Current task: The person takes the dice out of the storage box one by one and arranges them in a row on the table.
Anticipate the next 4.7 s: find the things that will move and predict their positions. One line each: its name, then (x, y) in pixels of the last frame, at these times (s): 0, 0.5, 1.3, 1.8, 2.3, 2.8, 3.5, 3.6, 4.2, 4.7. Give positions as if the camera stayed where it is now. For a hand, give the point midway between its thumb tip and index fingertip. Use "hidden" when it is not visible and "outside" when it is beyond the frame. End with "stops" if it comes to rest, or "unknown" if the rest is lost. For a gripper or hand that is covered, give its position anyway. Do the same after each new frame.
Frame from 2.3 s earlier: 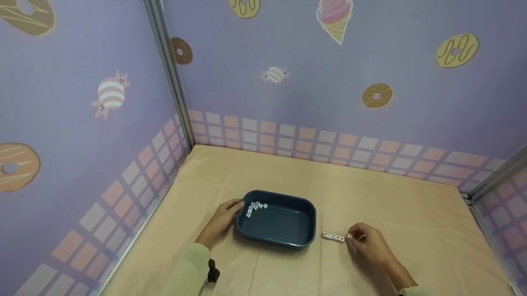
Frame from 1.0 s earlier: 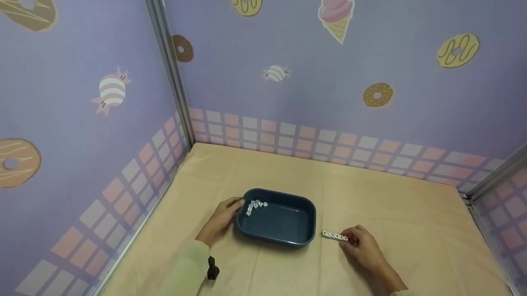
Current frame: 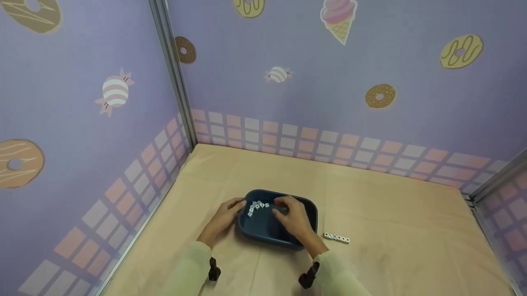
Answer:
small white die: (267, 205) (267, 205) (269, 215) (305, 216) (349, 220) (354, 231) (353, 241) stops
right hand: (271, 202) (265, 201) (264, 212) (300, 213) (344, 218) (350, 228) (348, 239) stops

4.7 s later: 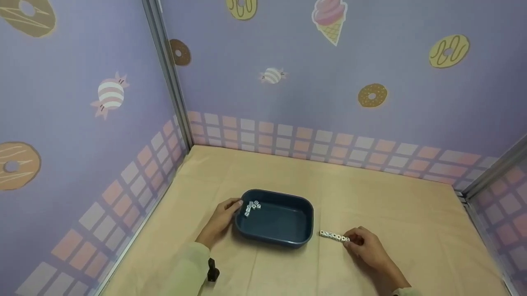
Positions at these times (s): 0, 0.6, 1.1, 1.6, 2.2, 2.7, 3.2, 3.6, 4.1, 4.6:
right hand: (341, 237) (340, 236) (341, 236) (341, 235) (328, 216) (268, 201) (252, 201) (251, 203) (254, 207) (254, 205)

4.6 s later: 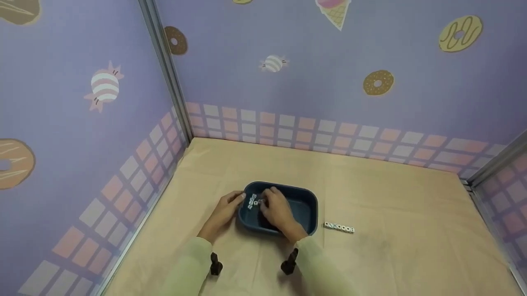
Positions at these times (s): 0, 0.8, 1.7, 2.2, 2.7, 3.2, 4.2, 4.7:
small white die: (262, 201) (323, 206) (358, 231) stops
right hand: (257, 197) (318, 204) (354, 228) (351, 229) (350, 228) (349, 228) (298, 204) (266, 195)

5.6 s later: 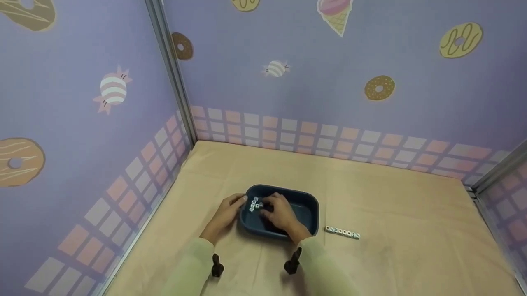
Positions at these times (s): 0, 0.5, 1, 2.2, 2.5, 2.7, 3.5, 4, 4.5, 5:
small white die: (261, 205) (264, 209) (306, 214) (362, 237) stops
right hand: (259, 202) (260, 207) (302, 212) (357, 234) (355, 234) (355, 233) (347, 214) (286, 195) (262, 195) (255, 205)

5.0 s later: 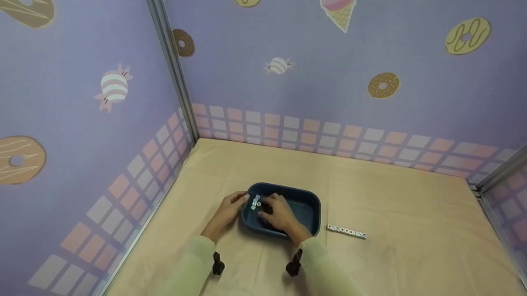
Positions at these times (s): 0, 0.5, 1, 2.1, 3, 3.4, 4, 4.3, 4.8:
small white die: (259, 204) (258, 205) (266, 214) (373, 235) (369, 236) stops
right hand: (257, 203) (255, 202) (264, 209) (369, 232) (363, 233) (362, 232) (361, 230) (349, 213) (288, 204)

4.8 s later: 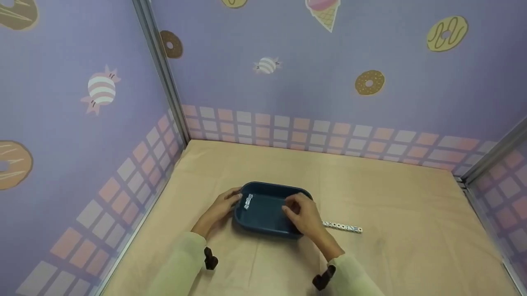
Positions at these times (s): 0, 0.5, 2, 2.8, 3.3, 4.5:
small white die: (248, 202) (248, 202) (247, 203) (246, 206) (247, 208) (329, 208)
right hand: (280, 202) (264, 192) (242, 205) (242, 207) (240, 207) (325, 205)

